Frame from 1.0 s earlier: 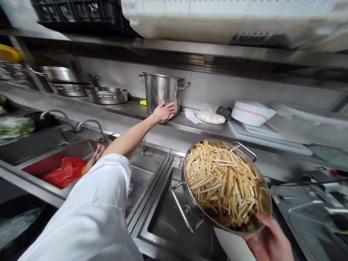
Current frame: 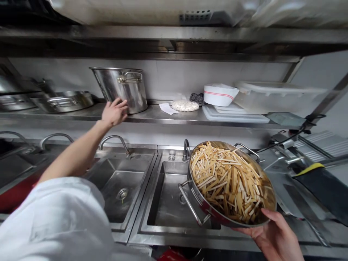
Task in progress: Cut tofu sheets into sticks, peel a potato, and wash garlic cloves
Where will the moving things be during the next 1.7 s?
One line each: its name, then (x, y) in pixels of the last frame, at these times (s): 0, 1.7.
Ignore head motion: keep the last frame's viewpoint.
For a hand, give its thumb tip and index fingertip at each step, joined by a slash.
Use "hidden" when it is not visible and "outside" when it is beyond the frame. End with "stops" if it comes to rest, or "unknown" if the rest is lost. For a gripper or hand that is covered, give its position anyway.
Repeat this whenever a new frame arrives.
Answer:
steel pan of tofu sticks: (229, 184) (182, 121)
tall steel stockpot: (122, 89) (109, 85)
left hand: (133, 112)/(131, 110) (121, 84)/(107, 73)
right hand: (257, 202)/(250, 185) (193, 122)/(193, 124)

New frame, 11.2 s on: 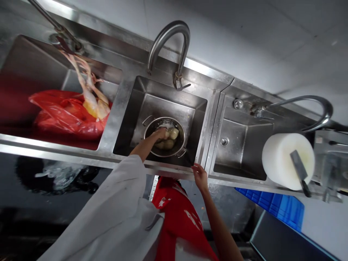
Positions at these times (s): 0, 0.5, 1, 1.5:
peeled potato: (165, 134) (164, 134) (156, 133) (158, 130)
left hand: (173, 128)/(171, 128) (162, 134)/(162, 126) (148, 124)/(158, 126) (154, 120)/(158, 123)
right hand: (194, 171)/(194, 164) (175, 140)/(176, 133) (181, 97)/(183, 93) (180, 94)/(184, 92)

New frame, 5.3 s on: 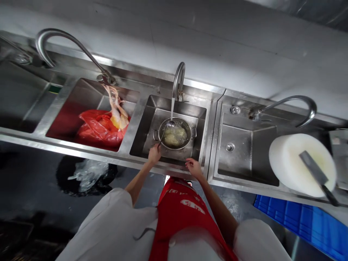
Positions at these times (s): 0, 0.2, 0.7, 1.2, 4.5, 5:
thin metal peeler: hidden (161, 137) (149, 126) (147, 137) hidden hidden
right hand: (187, 163)/(185, 161) (186, 163)/(184, 160) (192, 169)/(190, 166) (192, 171)/(189, 168) (197, 171)/(196, 170) (198, 171)/(196, 170)

